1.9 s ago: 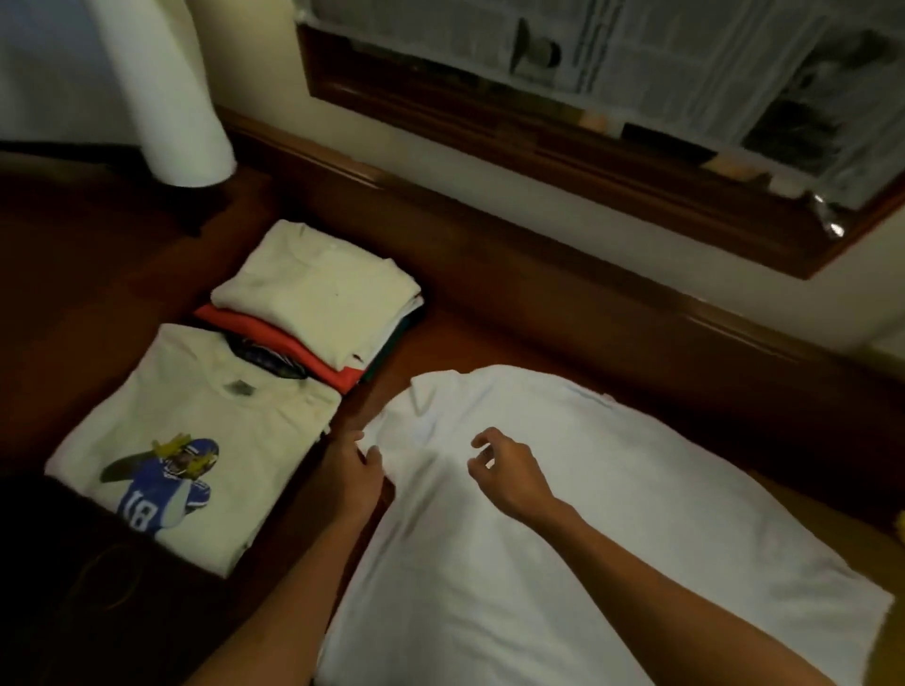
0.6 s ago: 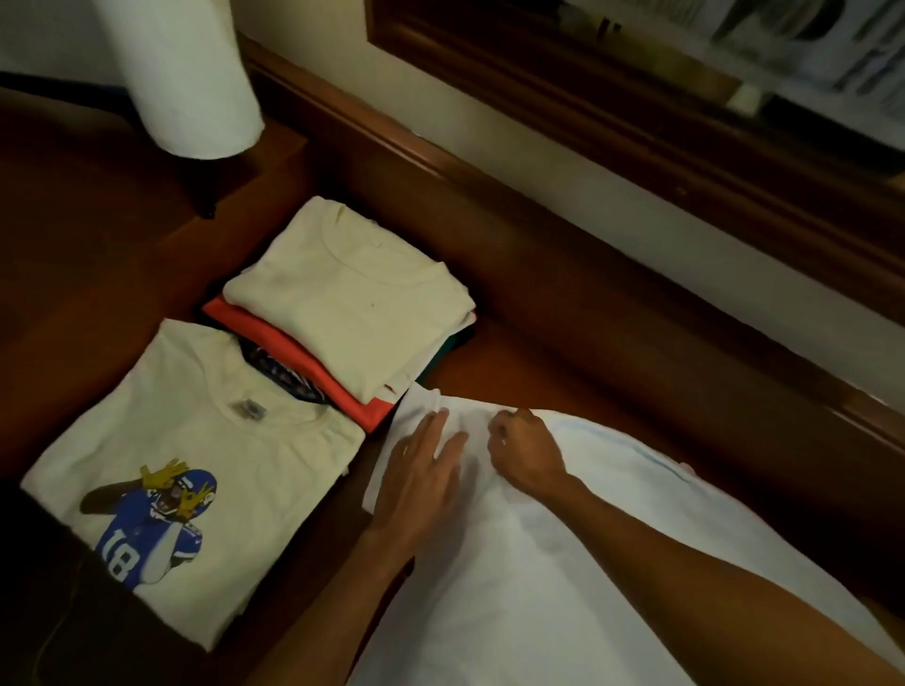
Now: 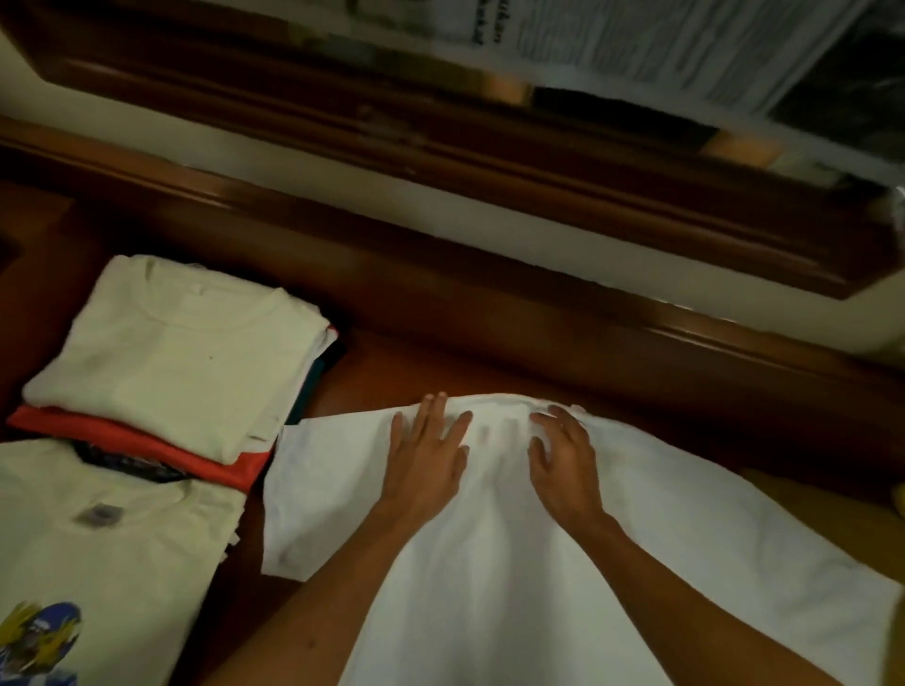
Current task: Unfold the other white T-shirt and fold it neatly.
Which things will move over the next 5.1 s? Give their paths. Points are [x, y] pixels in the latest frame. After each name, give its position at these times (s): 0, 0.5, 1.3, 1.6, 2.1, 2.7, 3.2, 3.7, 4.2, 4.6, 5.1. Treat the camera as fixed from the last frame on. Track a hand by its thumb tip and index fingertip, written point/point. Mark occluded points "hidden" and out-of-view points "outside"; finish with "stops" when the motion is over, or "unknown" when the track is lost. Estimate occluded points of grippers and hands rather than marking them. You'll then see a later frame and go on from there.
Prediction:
white T-shirt with colourful print: [559, 587] [531, 587] [536, 625] [540, 641] [540, 641] [528, 599] [547, 638] [584, 644] [596, 626] [599, 642] [612, 665]
left hand: [470, 454]/[458, 421] [480, 472]/[459, 436] outside outside [323, 665]/[354, 627] [350, 594]/[356, 577] [367, 565]/[377, 575] [560, 607]/[557, 600] [569, 684]/[596, 680] outside outside/[467, 682]
right hand: [532, 437]/[536, 416] [661, 535]/[668, 495] outside outside outside outside outside outside outside outside outside

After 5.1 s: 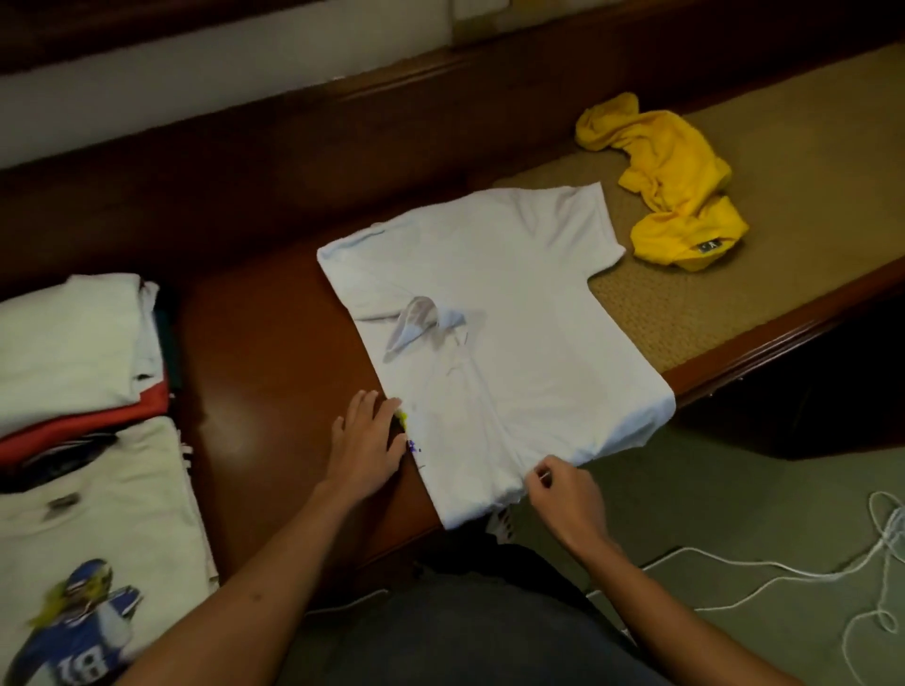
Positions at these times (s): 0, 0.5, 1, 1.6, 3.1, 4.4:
left hand: [401, 431]/[395, 397] [393, 354]/[376, 341] [398, 235]/[398, 222] [372, 267]/[351, 244] [350, 282]/[338, 267] [427, 499]/[418, 475]
right hand: [532, 474]/[539, 490] [458, 324]/[461, 315] [450, 285]/[453, 283] [476, 296]/[487, 276] [435, 359]/[425, 349] [540, 465]/[525, 430]

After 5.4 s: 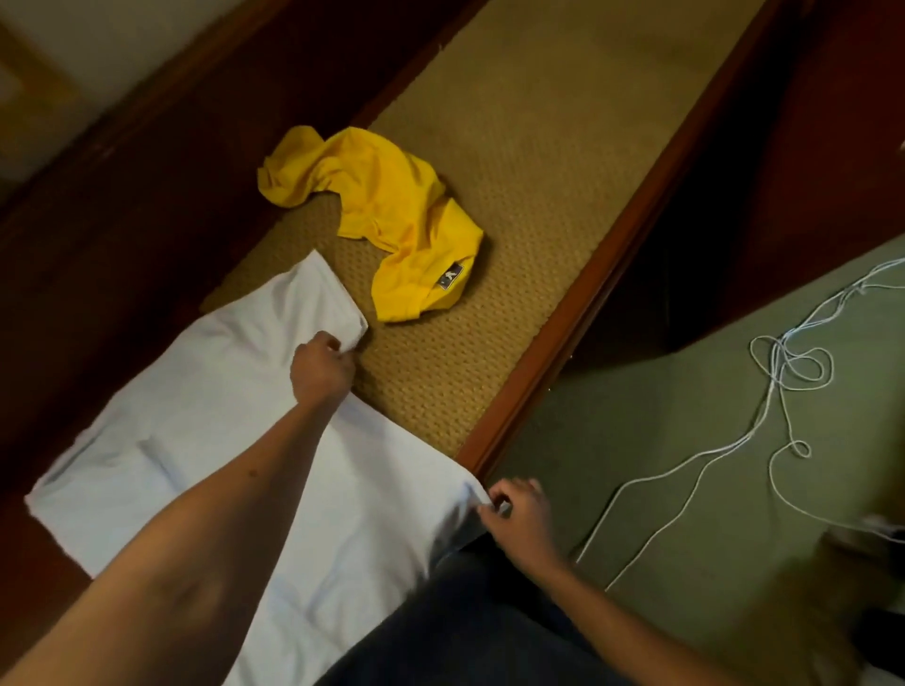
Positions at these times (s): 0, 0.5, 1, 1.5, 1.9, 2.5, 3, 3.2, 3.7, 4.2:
white T-shirt with colourful print: [283, 481] [233, 565] [213, 600] [237, 556] [236, 557] [241, 593] [233, 601] [233, 602] [242, 596] [250, 605]
left hand: [349, 348]/[332, 344] [188, 470]/[182, 455] [188, 573]/[182, 546] [336, 519]/[337, 487] [311, 583]/[301, 565] [348, 654]/[351, 661] [362, 643]/[355, 659] [359, 634]/[362, 648] [356, 680]/[346, 681] [335, 685]/[324, 681]
right hand: [478, 507]/[488, 511] [429, 630]/[428, 622] [430, 614]/[424, 614] [438, 616]/[439, 585] [425, 606]/[434, 583] [377, 564]/[386, 575] [396, 591]/[388, 568] [378, 578]/[386, 574] [395, 556]/[388, 553] [394, 538]/[396, 543]

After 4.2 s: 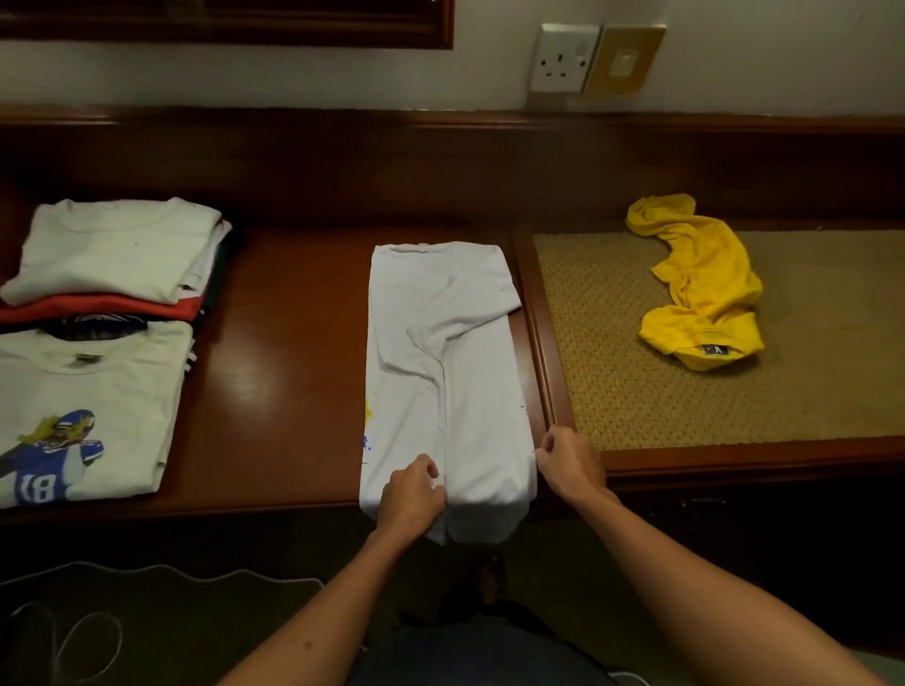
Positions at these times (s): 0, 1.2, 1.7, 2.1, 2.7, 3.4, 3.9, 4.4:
white T-shirt with colourful print: [448, 389] [443, 328] [436, 350] [437, 348] [439, 348] [440, 354] [444, 372] [444, 372]
left hand: [438, 482]/[433, 474] [446, 282]/[438, 284] [384, 321]/[370, 305] [382, 300]/[345, 283] [382, 267]/[384, 260] [470, 296]/[456, 284] [399, 420]/[405, 392] [394, 550]/[404, 528]
right hand: [544, 449]/[543, 452] [506, 308]/[503, 300] [454, 294]/[459, 272] [398, 328]/[402, 328] [401, 324]/[407, 336] [491, 335]/[499, 337] [521, 428]/[525, 400] [526, 559]/[509, 530]

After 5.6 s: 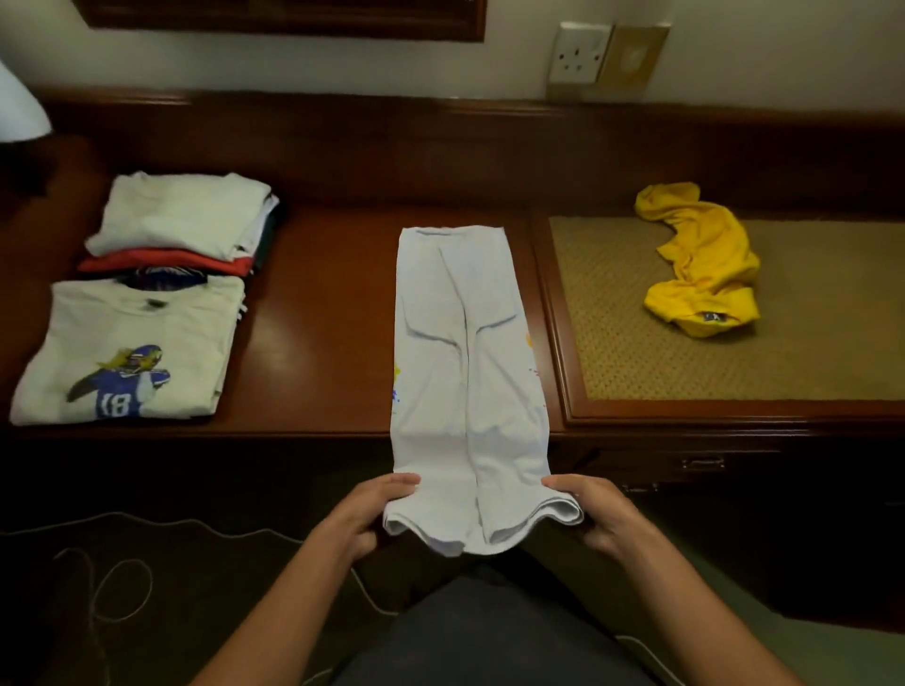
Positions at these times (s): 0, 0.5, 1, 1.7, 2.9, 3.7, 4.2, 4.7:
white T-shirt with colourful print: [467, 382] [464, 334] [465, 317] [462, 334] [457, 267] [465, 263] [366, 255] [402, 311]
left hand: [414, 496]/[421, 486] [400, 309]/[414, 330] [419, 370]/[417, 363] [404, 440]/[414, 426] [406, 244]/[397, 225] [349, 311]/[355, 301] [318, 276]/[342, 289] [351, 303]/[339, 306]
right hand: [542, 490]/[534, 489] [536, 314]/[525, 332] [526, 363]/[522, 352] [535, 461]/[524, 428] [487, 218]/[495, 213] [418, 276]/[416, 267] [387, 222]/[372, 194] [463, 306]/[478, 307]

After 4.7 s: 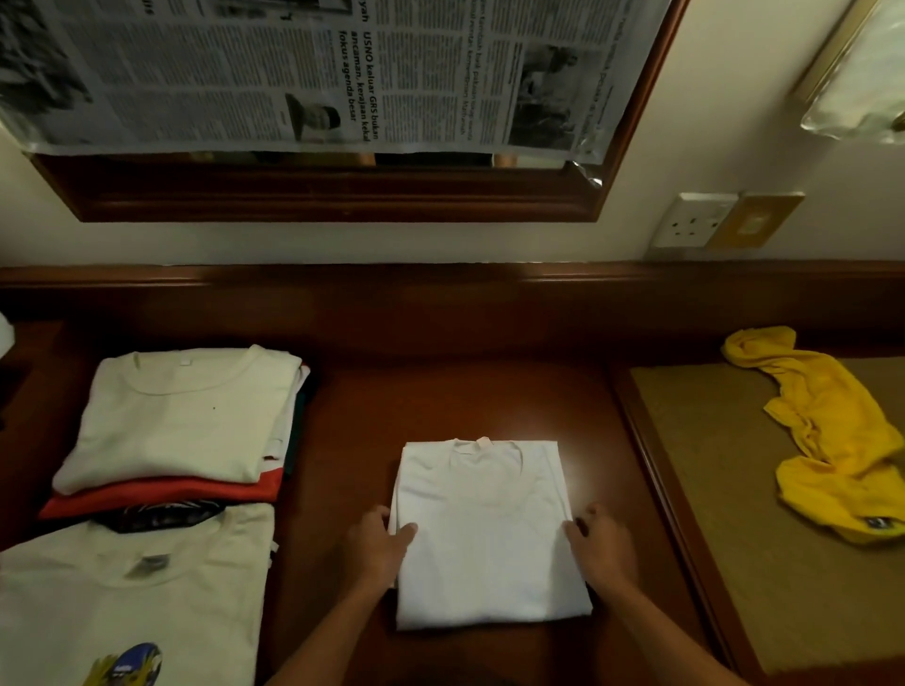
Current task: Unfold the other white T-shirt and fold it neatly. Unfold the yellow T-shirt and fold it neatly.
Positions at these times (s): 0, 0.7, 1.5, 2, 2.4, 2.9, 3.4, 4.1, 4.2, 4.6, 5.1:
white T-shirt with colourful print: [488, 535] [495, 548] [519, 605] [379, 623] [70, 681] [93, 678] [81, 682] hidden hidden hidden hidden
left hand: [419, 527]/[400, 526] [418, 540]/[405, 574] [467, 593]/[415, 535] [303, 615]/[297, 555] outside/[8, 589] outside/[2, 668] [153, 624]/[168, 577] [658, 510]/[657, 493] [709, 499]/[702, 486] [798, 513]/[799, 487] [771, 386]/[785, 388]
right hand: [566, 523]/[581, 518] [577, 531]/[584, 540] [543, 591]/[561, 520] [422, 614]/[440, 540] outside/[201, 580] outside/[210, 609] [306, 616]/[350, 559] [818, 560]/[825, 532] [865, 555]/[869, 529] outside/[888, 497] [893, 434]/[879, 433]

